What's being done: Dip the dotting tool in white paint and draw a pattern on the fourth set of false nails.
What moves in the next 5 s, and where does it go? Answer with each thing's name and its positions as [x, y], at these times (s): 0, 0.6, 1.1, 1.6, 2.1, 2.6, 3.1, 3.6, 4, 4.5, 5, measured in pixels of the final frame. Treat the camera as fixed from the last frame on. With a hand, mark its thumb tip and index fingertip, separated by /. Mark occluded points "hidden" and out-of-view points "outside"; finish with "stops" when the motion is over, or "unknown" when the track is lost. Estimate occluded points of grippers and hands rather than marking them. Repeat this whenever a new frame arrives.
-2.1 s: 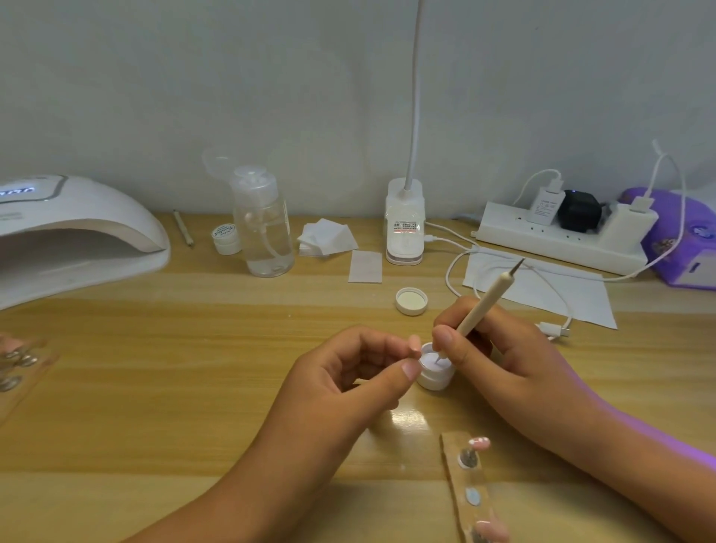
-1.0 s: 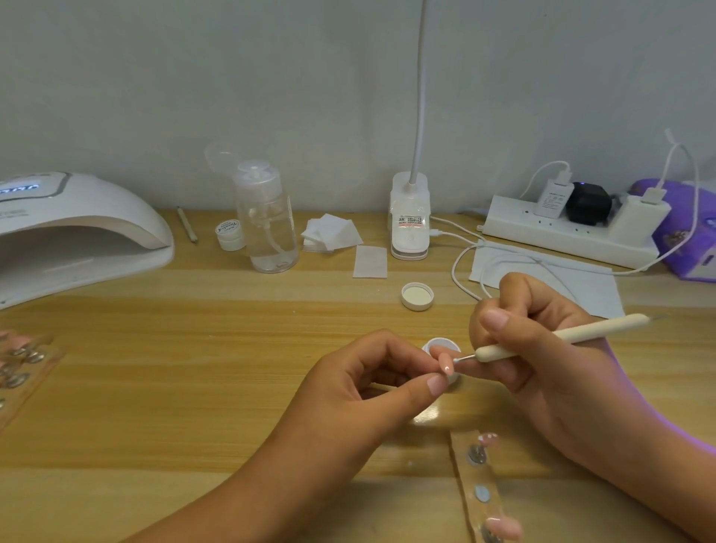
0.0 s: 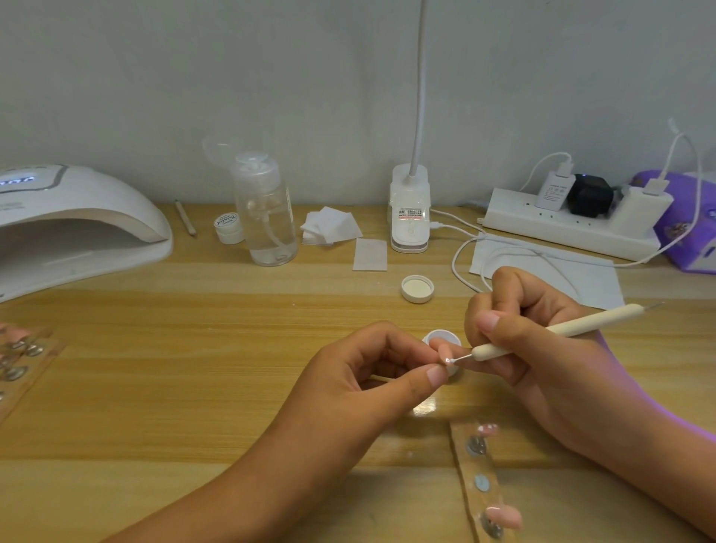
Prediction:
cream dotting tool: [558, 331] [557, 331] [558, 332] [562, 330] [545, 296] [515, 311] [525, 301] [585, 332] [570, 330] [565, 332] [564, 333]
pink false nail on metal stand: [446, 358] [446, 357] [445, 358] [450, 362] [436, 348] [418, 331] [418, 330] [445, 357] [450, 363] stops
left hand: [451, 382]/[447, 374] [451, 381]/[449, 375] [450, 380]/[450, 375] [457, 385]/[452, 378] [440, 367]/[445, 361] [427, 349]/[433, 345] [441, 344]/[436, 340] [460, 380]/[452, 371] [455, 383]/[455, 376] stops
right hand: [481, 324]/[515, 340] [480, 322]/[513, 338] [482, 322]/[514, 340] [485, 316]/[518, 339] [486, 287]/[460, 297] [460, 307]/[453, 334] [462, 296]/[459, 325] [490, 316]/[512, 322] [466, 331]/[519, 341] [471, 327]/[510, 338] [480, 327]/[507, 335]

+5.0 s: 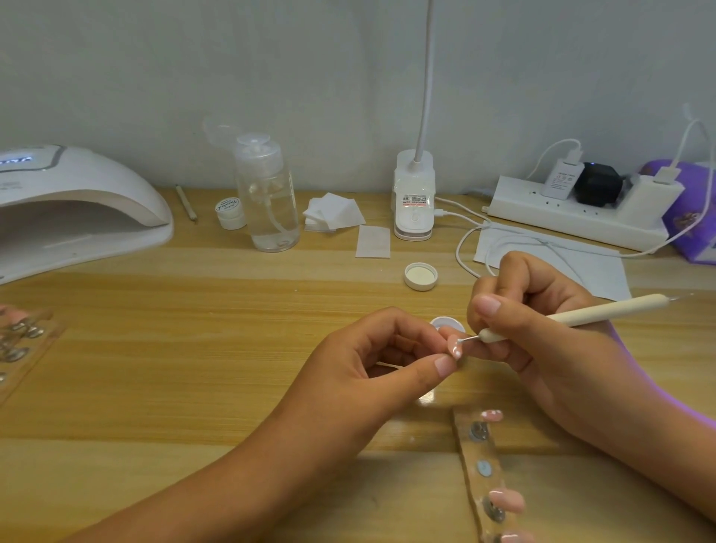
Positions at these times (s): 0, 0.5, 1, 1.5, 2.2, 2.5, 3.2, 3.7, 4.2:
cream dotting tool: [574, 318] [573, 317] [572, 318] [572, 317] [537, 280] [518, 284] [529, 272] [585, 303] [569, 309]
pink false nail on metal stand: [454, 349] [454, 348] [455, 349] [455, 349] [447, 338] [440, 331] [442, 328] [448, 341] [451, 347]
left hand: [460, 369]/[458, 361] [460, 369]/[461, 361] [458, 369]/[460, 361] [460, 369]/[461, 362] [452, 358]/[455, 350] [445, 351]/[450, 338] [446, 352]/[451, 338] [467, 359]/[459, 348] [460, 367]/[461, 355]
right hand: [488, 311]/[514, 320] [482, 313]/[517, 322] [492, 312]/[513, 325] [482, 315]/[516, 326] [460, 295]/[460, 311] [458, 297]/[453, 315] [460, 284]/[458, 305] [486, 291]/[530, 302] [488, 297]/[527, 317]

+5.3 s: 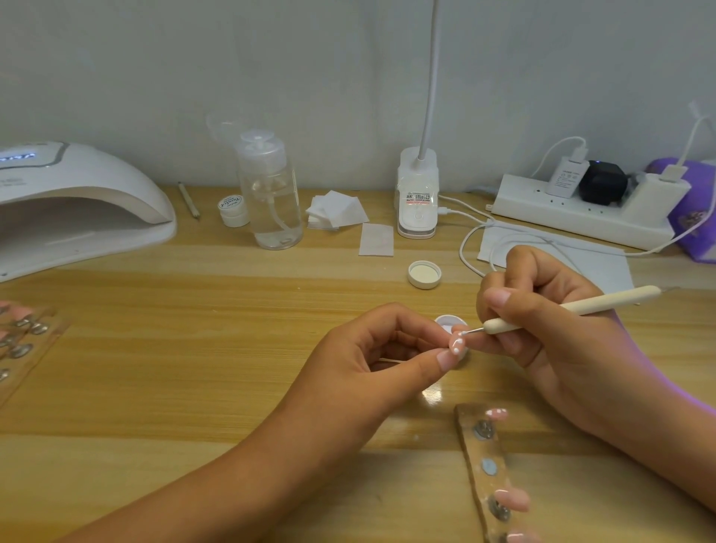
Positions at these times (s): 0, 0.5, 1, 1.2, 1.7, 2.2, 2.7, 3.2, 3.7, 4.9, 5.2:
cream dotting tool: [572, 310] [570, 310] [570, 306] [579, 291] [589, 277] [596, 285] [561, 263] [531, 247] [497, 275] [579, 311] [576, 313]
pink false nail on metal stand: [456, 345] [456, 345] [458, 344] [451, 336] [497, 433] [501, 454] stops
pink false nail on metal stand: [508, 502] [508, 502] [508, 502] [508, 502] [508, 502] [508, 502] [508, 502] [507, 483] [433, 319] [462, 352] [461, 351]
left hand: [464, 362]/[465, 353] [465, 362]/[464, 354] [466, 363]/[463, 354] [472, 362]/[459, 345] [517, 455]/[505, 443] [507, 467]/[508, 456] [489, 497]/[519, 482] [516, 505]/[496, 488] [444, 344]/[446, 344] [469, 376]/[472, 371] [468, 377]/[469, 371]
right hand: [477, 313]/[528, 318] [486, 306]/[524, 316] [488, 294]/[529, 313] [506, 260]/[538, 290] [518, 237]/[544, 269] [525, 224]/[518, 261] [492, 262]/[471, 273] [484, 276]/[469, 282] [454, 303]/[448, 307] [495, 296]/[536, 318] [491, 306]/[531, 326]

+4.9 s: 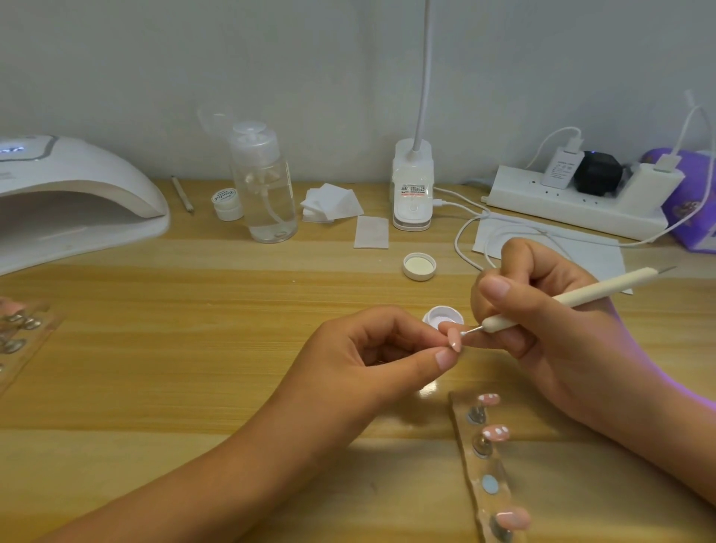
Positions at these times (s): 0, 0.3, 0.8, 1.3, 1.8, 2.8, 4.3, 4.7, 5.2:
cream dotting tool: [569, 299] [567, 301] [564, 303] [563, 303] [563, 304] [531, 258] [594, 297] [574, 305] [568, 310]
pink false nail on metal stand: [454, 341] [453, 340] [454, 341] [453, 339] [454, 340] [420, 306] [437, 327] [444, 337] [446, 340]
left hand: [461, 365]/[464, 359] [460, 366]/[461, 360] [460, 363]/[462, 359] [466, 364]/[461, 362] [470, 365]/[462, 362] [430, 325]/[437, 309] [448, 348]/[446, 342] [456, 362]/[454, 353] [458, 362]/[455, 355]
right hand: [487, 285]/[528, 307] [483, 295]/[523, 314] [480, 296]/[517, 313] [483, 298]/[521, 315] [481, 298]/[517, 314] [465, 274]/[464, 292] [504, 278]/[530, 286] [475, 298]/[521, 315] [479, 300]/[513, 317]

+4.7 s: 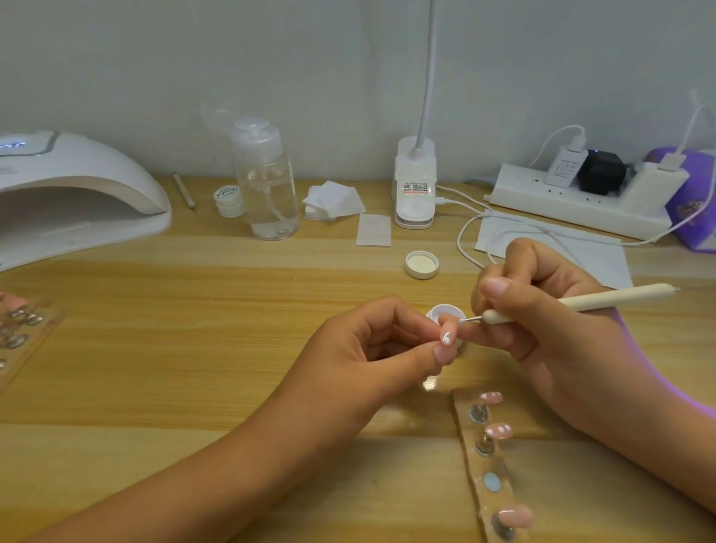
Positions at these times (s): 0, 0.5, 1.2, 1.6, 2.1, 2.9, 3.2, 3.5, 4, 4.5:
cream dotting tool: [578, 303] [573, 309] [572, 310] [571, 310] [573, 306] [543, 245] [511, 265] [503, 272] [582, 262] [572, 297]
pink false nail on metal stand: [447, 335] [449, 338] [449, 339] [450, 339] [451, 337] [440, 317] [429, 305] [427, 303] [437, 318] [450, 337]
left hand: [459, 360]/[457, 351] [462, 361]/[458, 353] [460, 360]/[459, 355] [462, 361]/[457, 355] [461, 360]/[456, 354] [447, 338]/[454, 329] [439, 325]/[445, 315] [451, 323]/[443, 309] [456, 341]/[447, 327] [460, 354]/[457, 347]
right hand: [479, 296]/[526, 314] [483, 298]/[517, 315] [480, 303]/[516, 317] [479, 302]/[515, 317] [489, 296]/[521, 312] [491, 259]/[471, 279] [465, 282]/[457, 291] [456, 292]/[447, 298] [496, 264]/[515, 260] [474, 283]/[524, 305]

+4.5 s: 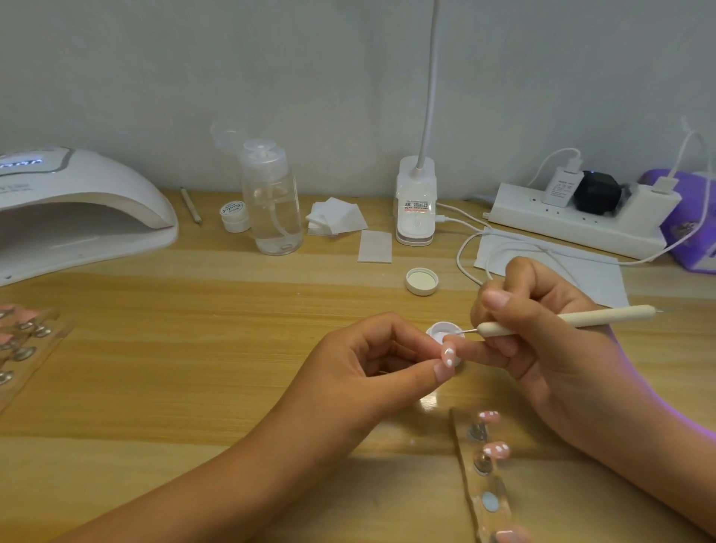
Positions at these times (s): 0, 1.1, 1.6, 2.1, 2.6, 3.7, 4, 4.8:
cream dotting tool: [566, 320] [559, 323] [560, 322] [557, 320] [556, 320] [558, 328] [559, 329] [579, 293]
pink false nail on metal stand: [449, 356] [450, 359] [448, 359] [447, 363] [446, 363] [443, 357] [441, 355] [478, 477]
left hand: [458, 374]/[456, 367] [457, 376]/[455, 369] [459, 373]/[454, 367] [457, 373]/[455, 366] [463, 372]/[454, 366] [458, 375]/[452, 368] [455, 369]/[448, 366] [511, 483]/[497, 479]
right hand: [472, 305]/[520, 326] [482, 315]/[512, 328] [476, 311]/[511, 331] [465, 317]/[511, 330] [484, 315]/[511, 330] [485, 319]/[509, 336] [475, 323]/[512, 336] [505, 260]/[541, 294]

